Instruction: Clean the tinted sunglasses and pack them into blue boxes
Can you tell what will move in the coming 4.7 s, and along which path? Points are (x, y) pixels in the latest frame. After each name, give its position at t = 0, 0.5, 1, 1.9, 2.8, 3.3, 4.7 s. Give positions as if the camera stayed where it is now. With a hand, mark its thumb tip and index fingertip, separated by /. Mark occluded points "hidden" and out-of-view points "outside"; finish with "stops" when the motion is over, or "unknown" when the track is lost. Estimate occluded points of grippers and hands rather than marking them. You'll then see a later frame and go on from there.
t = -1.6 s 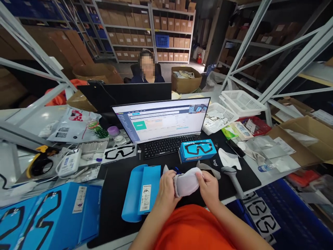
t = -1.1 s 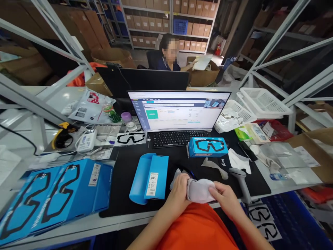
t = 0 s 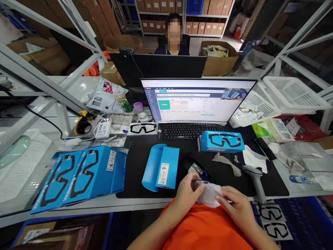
gray drawstring pouch: (197, 185) (200, 185) (191, 172) (193, 165) (197, 169) stops
dark lens in white sleeve: (209, 194) (208, 195) (203, 186) (218, 168) (218, 147) (216, 150) (235, 142)
left hand: (203, 185)/(201, 179) (198, 181)/(202, 184) (196, 175)/(199, 178) (201, 172)/(196, 152) (198, 151)/(191, 128) (205, 158)/(195, 152) (202, 152)/(195, 147)
right hand: (217, 195)/(216, 197) (213, 196)/(212, 198) (207, 186)/(206, 188) (241, 168)/(233, 163) (253, 149)/(242, 143) (246, 156)/(232, 149) (262, 152)/(247, 148)

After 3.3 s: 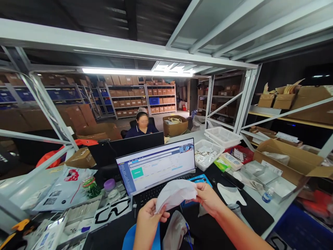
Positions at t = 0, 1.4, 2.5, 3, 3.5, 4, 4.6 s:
gray drawstring pouch: (175, 231) (175, 231) (180, 233) (173, 241) (176, 242) (176, 247) (170, 230)
dark lens in white sleeve: (176, 193) (190, 182) (219, 213) (201, 231) (195, 227) (188, 229) (189, 248)
left hand: (168, 203)/(165, 205) (174, 204)/(170, 204) (183, 246)/(188, 239) outside/(181, 233) outside/(179, 234) outside/(175, 234) outside/(175, 227)
right hand: (190, 188)/(187, 188) (203, 182)/(200, 183) (232, 214)/(228, 212) (214, 231)/(211, 225) (207, 224)/(209, 225) (203, 225)/(205, 230) outside/(194, 248)

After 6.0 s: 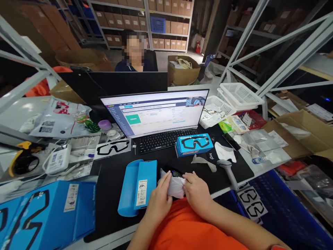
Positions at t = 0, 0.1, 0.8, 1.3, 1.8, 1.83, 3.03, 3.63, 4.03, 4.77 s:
gray drawstring pouch: (172, 184) (173, 184) (173, 194) (170, 204) (169, 209) (169, 209) (171, 187) (179, 193) (183, 193) (191, 193)
dark lens in white sleeve: (177, 187) (177, 187) (180, 198) (175, 205) (171, 205) (171, 205) (179, 189) hidden hidden hidden
right hand: (184, 184)/(179, 183) (185, 182)/(179, 181) (188, 196)/(188, 199) (182, 200)/(180, 202) (177, 208)/(174, 211) (177, 207)/(174, 210) (182, 189)/(181, 193) (196, 186)/(190, 184) (214, 178)/(209, 177) (195, 201)/(187, 183)

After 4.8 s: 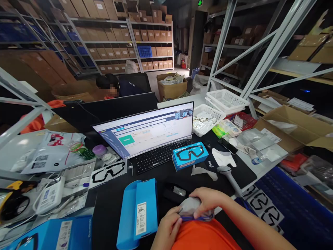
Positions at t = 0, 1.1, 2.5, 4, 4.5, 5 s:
gray drawstring pouch: (193, 208) (175, 197) (182, 200) hidden (184, 197) (184, 197)
yellow tinted lens: (204, 172) (204, 172) (204, 172) (182, 208) (180, 217) (185, 202)
translucent white lens sleeve: (204, 172) (204, 172) (204, 172) (181, 208) (179, 217) (184, 203)
left hand: (181, 218)/(185, 225) (183, 210)/(182, 204) (171, 213)/(174, 208) (177, 223)/(171, 204) (170, 210)/(167, 207) (169, 200)/(166, 200)
right hand: (197, 217)/(188, 197) (180, 205)/(179, 195) (207, 175)/(204, 166) (196, 218)/(188, 195) (194, 237)/(182, 199) (199, 215)/(190, 180)

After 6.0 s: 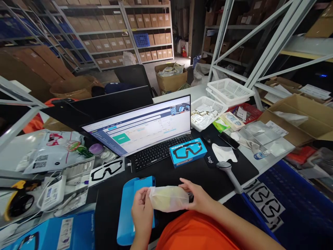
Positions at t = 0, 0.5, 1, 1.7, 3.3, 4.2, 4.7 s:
yellow tinted lens: (170, 199) (170, 199) (203, 182) (192, 185) (170, 193) (164, 196) (161, 192)
translucent white lens sleeve: (168, 199) (165, 198) (155, 174) (164, 175) stops
white cleaning cloth: (224, 153) (224, 153) (224, 153) (224, 153) hidden (166, 218) (168, 203)
left hand: (151, 189)/(150, 189) (148, 188)/(146, 189) (149, 176)/(144, 174) (170, 186)/(166, 168) (161, 207)/(158, 193) (155, 214)/(142, 208) (156, 210)/(144, 204)
right hand: (182, 212)/(178, 179) (182, 211)/(180, 181) (214, 193)/(213, 173) (205, 193)/(202, 174) unknown

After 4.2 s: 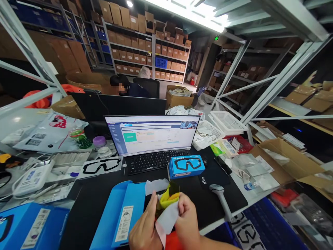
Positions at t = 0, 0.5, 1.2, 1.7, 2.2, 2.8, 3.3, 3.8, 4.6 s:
yellow tinted lens: (169, 197) (167, 192) (167, 195) (166, 213) (162, 212) (157, 214) (162, 212) (167, 217) (166, 217)
white cleaning cloth: (168, 219) (171, 204) (166, 213) (178, 214) (169, 228) (166, 238) (168, 229) (182, 229) (180, 232)
left hand: (160, 212)/(156, 197) (161, 208)/(158, 195) (156, 210)/(156, 194) (148, 219)/(167, 206) (153, 213)/(163, 205) (153, 214)/(162, 210) (156, 212)/(166, 210) (154, 210)/(164, 205) (156, 215)/(166, 197)
right hand: (172, 207)/(185, 205) (170, 202)/(183, 199) (169, 202)/(182, 203) (178, 208)/(190, 201) (172, 220)/(181, 212) (168, 220)/(174, 209) (173, 219)/(179, 210) (182, 221)/(191, 208) (176, 223)/(193, 217)

